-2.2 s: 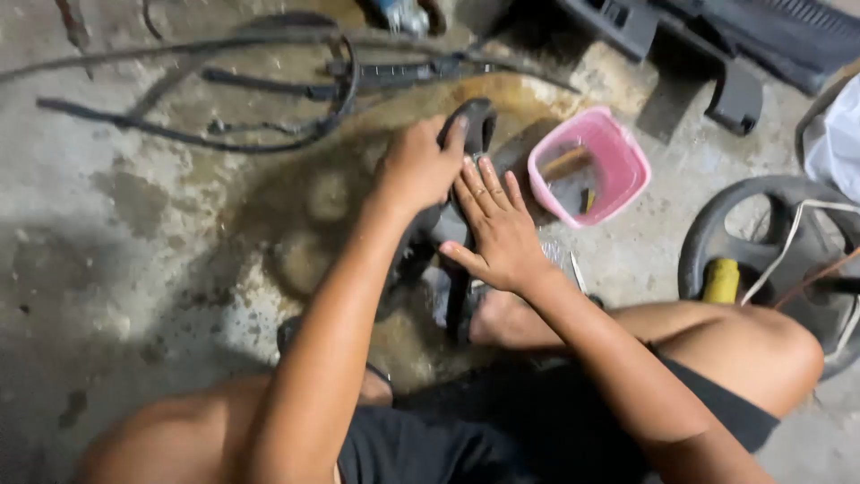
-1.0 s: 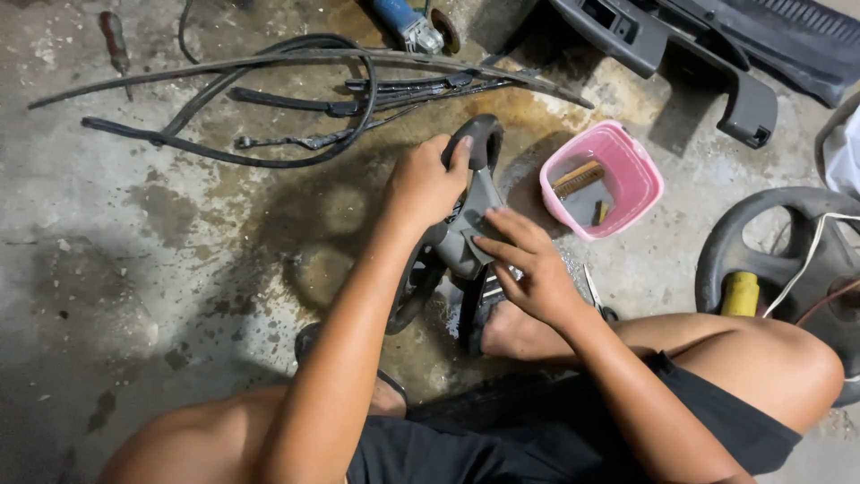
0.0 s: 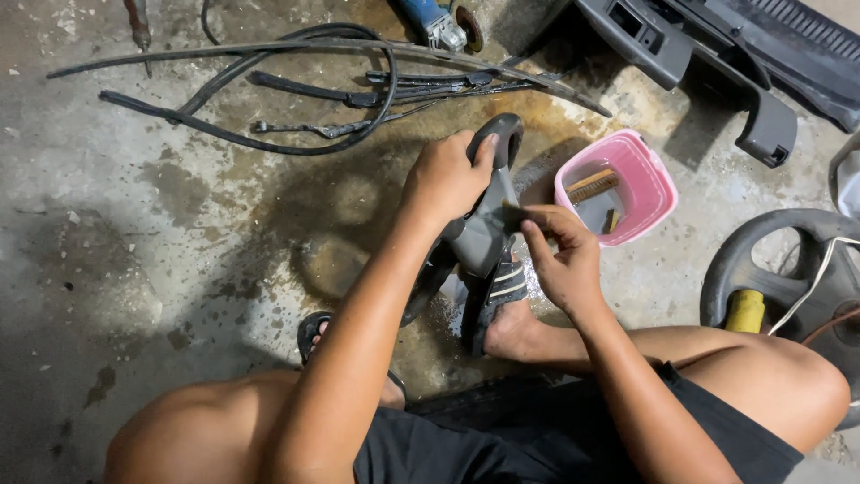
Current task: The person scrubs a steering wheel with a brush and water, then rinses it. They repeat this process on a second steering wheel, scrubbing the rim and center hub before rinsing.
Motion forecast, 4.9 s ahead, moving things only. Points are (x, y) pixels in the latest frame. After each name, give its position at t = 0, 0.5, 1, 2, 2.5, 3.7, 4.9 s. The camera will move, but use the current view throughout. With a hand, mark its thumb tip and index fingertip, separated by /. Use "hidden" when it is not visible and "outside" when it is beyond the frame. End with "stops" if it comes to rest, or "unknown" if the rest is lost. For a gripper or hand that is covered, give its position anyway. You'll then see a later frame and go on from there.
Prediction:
black steering wheel with gray hub: (468, 225) (467, 224) (469, 218) (460, 217) (459, 215) (446, 213) (455, 257)
small gray and yellow sandpaper piece: (513, 216) (498, 226) (479, 229) (482, 219) (486, 240) hidden hidden
left hand: (489, 143)/(475, 164) (490, 142)/(474, 165) (493, 143)/(480, 163) (477, 126)/(469, 149) (475, 113)/(466, 139) (449, 123)/(436, 158) (472, 194)/(457, 211)
right hand: (524, 221)/(518, 217) (487, 265)/(492, 231) (488, 254)/(469, 234) (468, 259)/(456, 235) (478, 278)/(459, 262) (494, 271)/(464, 242) (488, 283)/(475, 250)

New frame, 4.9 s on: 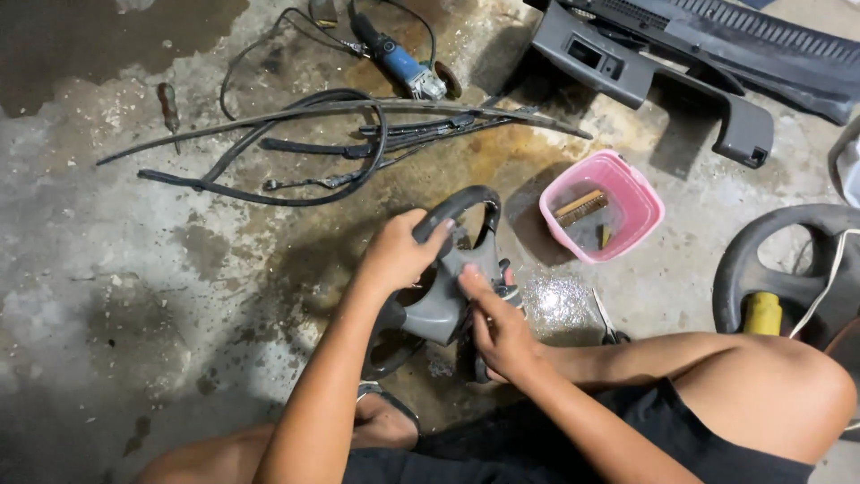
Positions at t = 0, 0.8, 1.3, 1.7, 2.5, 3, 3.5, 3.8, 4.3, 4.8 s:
small gray and yellow sandpaper piece: hidden hidden (465, 298) (467, 294) (472, 288) (466, 284) (466, 290) (453, 241) (455, 242) (460, 244)
left hand: (445, 224)/(436, 241) (464, 215)/(448, 235) (463, 214)/(445, 228) (464, 213)/(448, 227) (468, 214)/(448, 227) (463, 213)/(444, 227) (454, 212)/(437, 231) (433, 208)/(419, 230) (433, 229)/(416, 238) (442, 220)/(429, 241)
right hand: (477, 306)/(459, 275) (466, 313)/(447, 301) (474, 318)/(458, 310) (463, 304)/(456, 300) (465, 316)/(447, 300) (434, 337)/(438, 288) (480, 315)/(459, 282) (473, 262)/(454, 238) (474, 276)/(454, 251) (475, 276)/(459, 243)

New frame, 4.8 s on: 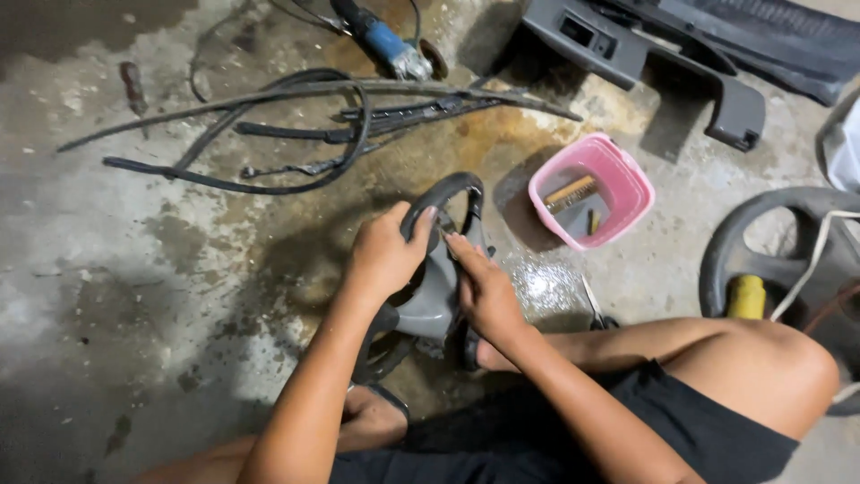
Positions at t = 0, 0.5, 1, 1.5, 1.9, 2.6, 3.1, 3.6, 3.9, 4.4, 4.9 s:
black steering wheel with gray hub: (426, 277) (429, 280) (419, 276) (403, 296) (409, 274) (395, 250) (387, 243) (398, 260) (395, 264) (395, 256) (393, 253)
small gray and yellow sandpaper piece: (447, 235) (442, 243) (437, 250) (432, 257) hidden hidden hidden hidden hidden hidden hidden
left hand: (428, 211)/(415, 233) (438, 216)/(426, 238) (420, 199)/(406, 227) (407, 233)/(375, 272) (432, 249)/(415, 246) (396, 219)/(380, 244) (380, 212)/(364, 238) (405, 223)/(388, 244) (401, 228)/(394, 204) (401, 210)/(396, 196) (393, 204)/(391, 188)
right hand: (463, 268)/(446, 235) (460, 253)/(434, 222) (450, 296)/(421, 257) (448, 298)/(427, 271) (445, 301)/(419, 277) (417, 301)/(392, 270) (415, 293)/(374, 267) (445, 274)/(412, 241) (428, 272)/(420, 245) (432, 279)/(411, 249) (399, 291)/(383, 290)

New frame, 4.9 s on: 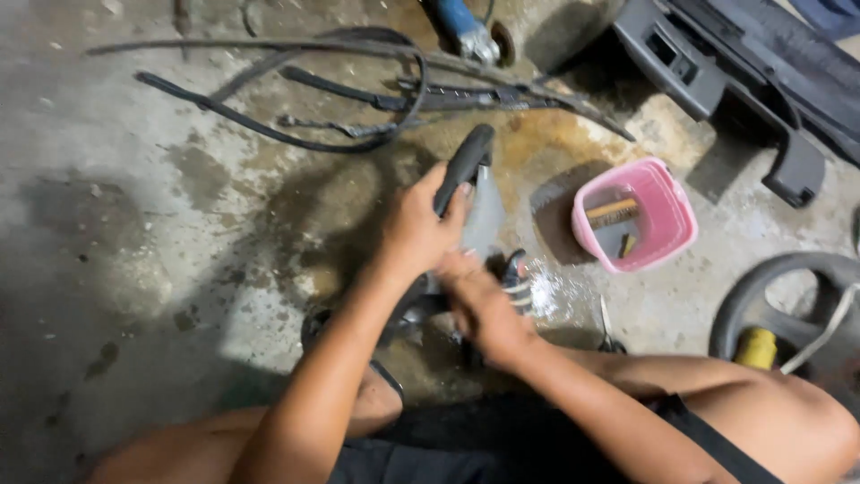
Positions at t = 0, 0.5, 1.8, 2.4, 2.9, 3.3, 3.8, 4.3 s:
black steering wheel with gray hub: (446, 239) (443, 242) (447, 243) (434, 236) (419, 229) (419, 229) (424, 234) (425, 239)
left hand: (460, 189)/(458, 172) (461, 192)/(460, 172) (468, 196)/(462, 167) (437, 181)/(423, 153) (404, 166)/(393, 139) (390, 166)/(379, 142) (417, 176)/(407, 147) (420, 185)/(411, 154)
right hand: (446, 279)/(429, 275) (445, 296)/(430, 276) (482, 238)/(468, 204) (471, 237)/(464, 205) (445, 293)/(428, 261) (440, 288)/(421, 259) (445, 257)/(439, 221) (463, 230)/(457, 200)

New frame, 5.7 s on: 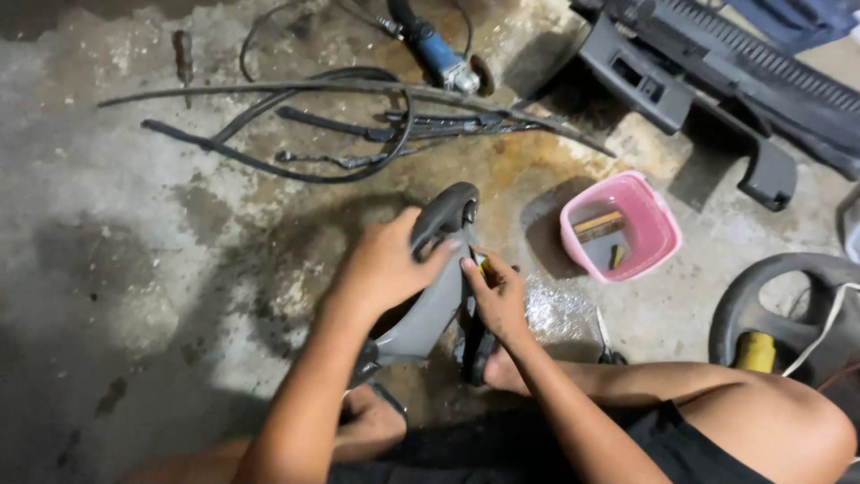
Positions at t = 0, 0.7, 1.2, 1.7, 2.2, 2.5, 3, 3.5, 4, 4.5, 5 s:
black steering wheel with gray hub: (423, 286) (448, 237) (435, 223) (429, 222) (428, 222) (435, 224) (422, 218) stops
small gray and yellow sandpaper piece: (482, 265) (478, 233) (467, 233) (456, 233) (446, 233) (440, 239) (431, 249) (454, 216) (447, 215) (448, 209) (450, 203)
left hand: (449, 250)/(429, 233) (445, 225)/(443, 224) (432, 191)/(430, 213) (430, 190)/(429, 209) (417, 185)/(416, 207) (433, 189)/(432, 210) (408, 176)/(410, 193) (404, 177)/(409, 200) (408, 179)/(410, 201) (416, 180)/(418, 203) (415, 177)/(417, 199)
right hand: (462, 256)/(465, 268) (479, 257)/(479, 227) (452, 227)/(444, 187) (456, 226)/(444, 178) (438, 277)/(421, 240) (451, 223)/(439, 180) (448, 276)/(432, 252) (423, 223)/(454, 221) (421, 217)/(455, 223) (416, 214)/(447, 221) (432, 209)/(459, 209)

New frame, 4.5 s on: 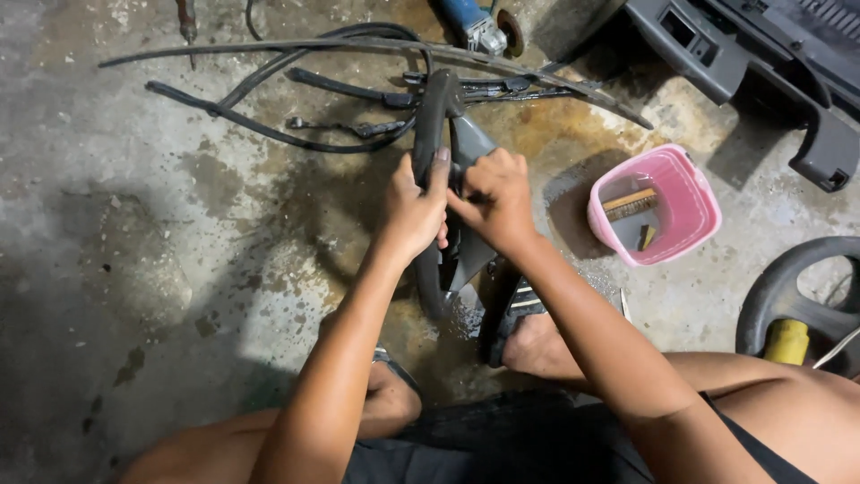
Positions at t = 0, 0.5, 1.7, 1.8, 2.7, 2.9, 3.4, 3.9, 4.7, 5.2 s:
black steering wheel with gray hub: (450, 192) (446, 193) (441, 194) (442, 194) (450, 213) (453, 212) (455, 211) (454, 211) (461, 208) (470, 202)
small gray and yellow sandpaper piece: (476, 186) (477, 179) (465, 184) (469, 184) (491, 208) (480, 219) (452, 224) hidden hidden hidden
left hand: (444, 155)/(444, 179) (442, 151)/(442, 175) (435, 153)/(436, 176) (439, 156)/(439, 178) (447, 179)/(422, 204) (447, 173)/(425, 203) (431, 190)/(407, 211) (442, 185)/(414, 209) (456, 183)/(429, 209) (476, 168)/(447, 196)
right hand: (440, 191)/(474, 200) (457, 186)/(487, 187) (451, 187)/(475, 177) (452, 187)/(478, 176) (487, 200)/(495, 193) (465, 222)/(470, 199) (459, 250)/(447, 219) (449, 228)/(434, 199) (430, 246)/(443, 195) (475, 253)/(472, 205)

